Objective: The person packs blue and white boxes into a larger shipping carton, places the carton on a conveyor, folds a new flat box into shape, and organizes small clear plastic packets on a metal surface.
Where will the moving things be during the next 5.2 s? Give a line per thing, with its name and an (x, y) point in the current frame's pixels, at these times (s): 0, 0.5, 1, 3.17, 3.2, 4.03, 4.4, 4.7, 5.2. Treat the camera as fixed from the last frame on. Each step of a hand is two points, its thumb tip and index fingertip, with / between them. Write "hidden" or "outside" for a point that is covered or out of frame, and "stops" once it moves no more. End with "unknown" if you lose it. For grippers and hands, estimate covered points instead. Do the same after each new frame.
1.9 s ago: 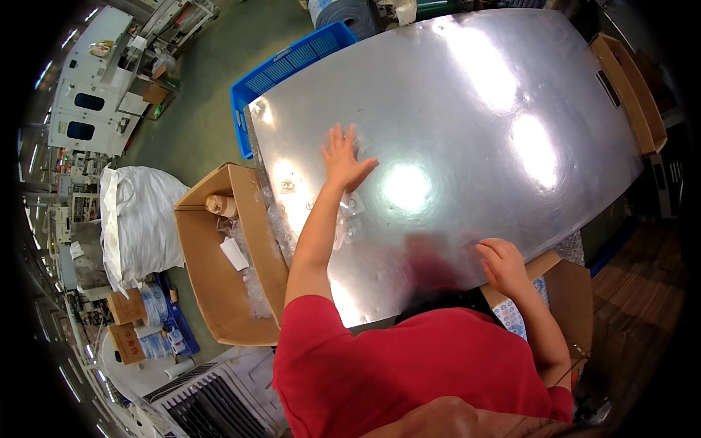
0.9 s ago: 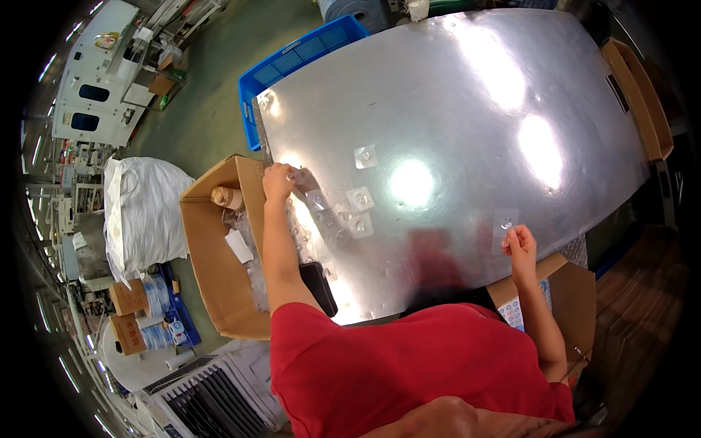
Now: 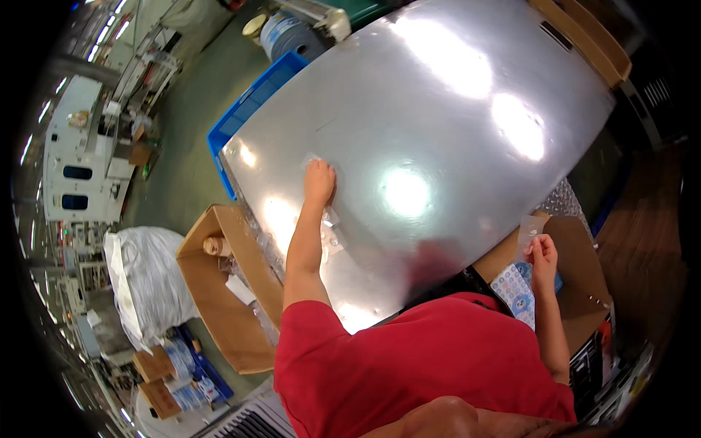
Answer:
small clear plastic packet: (531, 232) (560, 290) (530, 278) hidden hidden hidden hidden hidden hidden
small clear plastic packet: (313, 163) (327, 160) (479, 219) hidden hidden hidden hidden hidden hidden
left hand: (336, 169)/(327, 164) (331, 159)/(322, 154) (484, 218)/(490, 212) (287, 249)/(267, 228) (287, 244)/(268, 224) (308, 258)/(295, 243) (319, 248)/(309, 231) (318, 249)/(315, 241) (301, 250)/(302, 246)
right hand: (536, 241)/(534, 246) (564, 296)/(560, 300) (534, 272)/(532, 275) (532, 253)/(531, 240) (522, 257)/(519, 244) (355, 206)/(352, 198) (349, 209)/(338, 202) (340, 224)/(333, 213) (383, 233)/(372, 226)

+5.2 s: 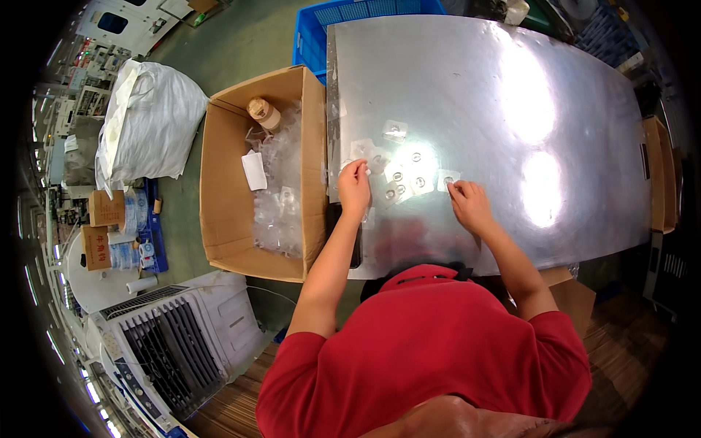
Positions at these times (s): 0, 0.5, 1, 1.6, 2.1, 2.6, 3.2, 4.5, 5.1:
black smartphone: (344, 234) (344, 234) (344, 234) (344, 234) (344, 234) (344, 234) (344, 234) (344, 254) (342, 238)
small clear plastic packet: hidden hidden hidden (382, 102) (391, 109) (412, 142) (457, 146) stops
left hand: (364, 168)/(366, 165) (371, 208)/(371, 188) (375, 193)/(386, 194) (380, 185)/(377, 170) (368, 153)/(367, 157) (392, 153)/(390, 151) (350, 124)/(346, 107) (364, 275)/(337, 258) (378, 243)/(364, 225)
right hand: (453, 201)/(449, 188) (405, 199)/(401, 193) (407, 204)/(403, 192) (446, 174)/(440, 162) (396, 115)/(390, 105) (423, 142)/(421, 133) (467, 141)/(463, 133) (358, 202)/(345, 190) (436, 210)/(429, 187)

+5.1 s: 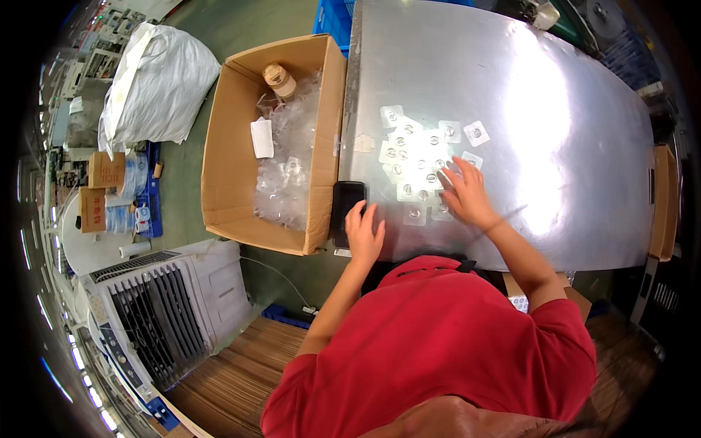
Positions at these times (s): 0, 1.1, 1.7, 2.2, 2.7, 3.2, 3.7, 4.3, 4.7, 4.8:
black smartphone: (349, 212) (357, 217) (357, 217) (357, 217) (357, 217) (351, 202) (352, 209) (354, 218) (192, 249) (164, 263)
left hand: (383, 223)/(372, 202) (363, 152)/(359, 141) (350, 130)/(349, 128) (380, 135)/(384, 123) (386, 144)/(378, 124) (364, 213)/(331, 199) (370, 226)/(330, 213) (365, 240)/(329, 230) (233, 250)/(198, 262) (202, 261)/(172, 272)
right hand: (446, 197)/(442, 172) (456, 175)/(462, 153) (470, 186)/(473, 167) (461, 170)/(463, 147) (440, 160)/(443, 136) (448, 188)/(447, 168) (436, 221)/(432, 203) (424, 235)/(417, 219) (375, 228)/(368, 209) (375, 220)/(372, 200)

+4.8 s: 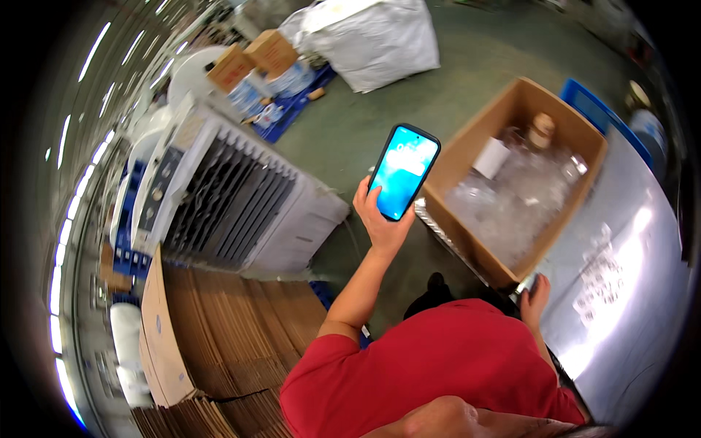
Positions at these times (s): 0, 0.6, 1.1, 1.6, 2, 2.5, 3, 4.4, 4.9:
black smartphone: (403, 172) (147, 158) (148, 177) (160, 153) (159, 158) (159, 158) hidden hidden hidden
left hand: (407, 206)/(378, 187) (165, 168)/(146, 181) (157, 179)/(143, 190) (165, 156)/(155, 168) (157, 167)/(152, 171) (166, 157)/(164, 166) (342, 205)/(337, 206) (461, 207)/(438, 199) (464, 206)/(457, 212)
right hand: (527, 292)/(539, 276) (548, 279)/(555, 268) (524, 270)/(533, 258) (503, 285)/(512, 274) (510, 278)/(517, 267) (528, 261)/(535, 251) (537, 290)/(547, 276) (471, 217)/(488, 231) (460, 215)/(473, 217)

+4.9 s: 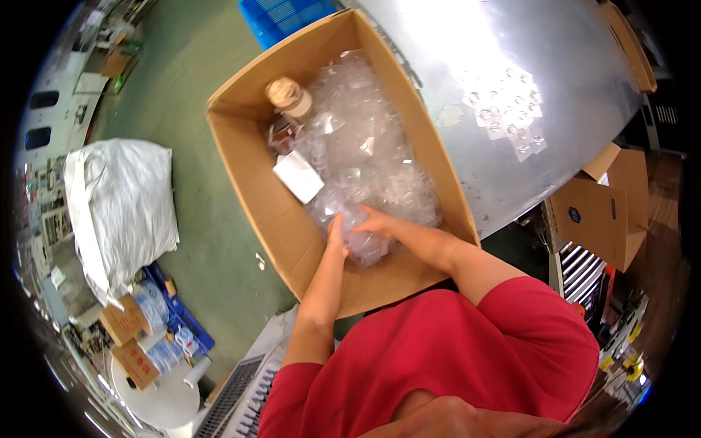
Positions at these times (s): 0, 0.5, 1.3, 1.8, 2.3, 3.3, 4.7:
bunch of clear plastic packets: (359, 232) (355, 240) (522, 173) (516, 162) (547, 149) stops
small clear plastic packet: hidden hidden hidden hidden hidden (499, 152) (549, 116)
left hand: (339, 214)/(341, 216) (328, 198)/(320, 193) (465, 130)/(435, 114) (433, 156)/(412, 135) (492, 183)/(496, 164) (488, 157)/(485, 153) (509, 167)/(502, 168)
right hand: (352, 231)/(356, 207) (348, 218)/(342, 187) (482, 158)/(472, 110) (491, 152)/(484, 113) (530, 141)/(524, 129) (513, 157)/(511, 156) (530, 157)/(524, 150)

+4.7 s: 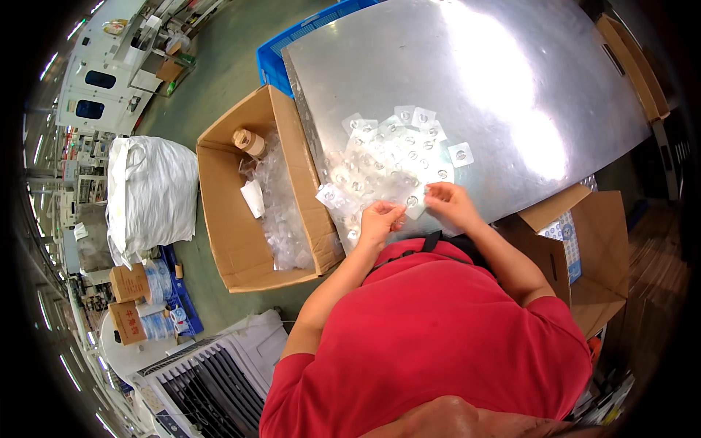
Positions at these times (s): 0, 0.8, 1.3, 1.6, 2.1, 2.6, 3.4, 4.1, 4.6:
small clear plastic packet: (414, 201) (473, 178) stops
small clear plastic packet: hidden hidden hidden (396, 185) (405, 176) (460, 128) stops
left hand: (401, 207)/(395, 207) (408, 213)/(408, 210) (418, 220)/(424, 212) (392, 204)/(387, 181) (372, 184)/(367, 171) (378, 191)/(377, 185) (387, 205)/(386, 199) (357, 191)/(356, 186) (377, 192)/(372, 179)
right hand: (432, 198)/(430, 192) (437, 196)/(434, 192) (464, 212)/(463, 202) (405, 191)/(405, 182) (420, 177)/(418, 177) (472, 137)/(467, 128) (426, 216)/(423, 210) (408, 206)/(406, 195) (401, 206)/(401, 205)

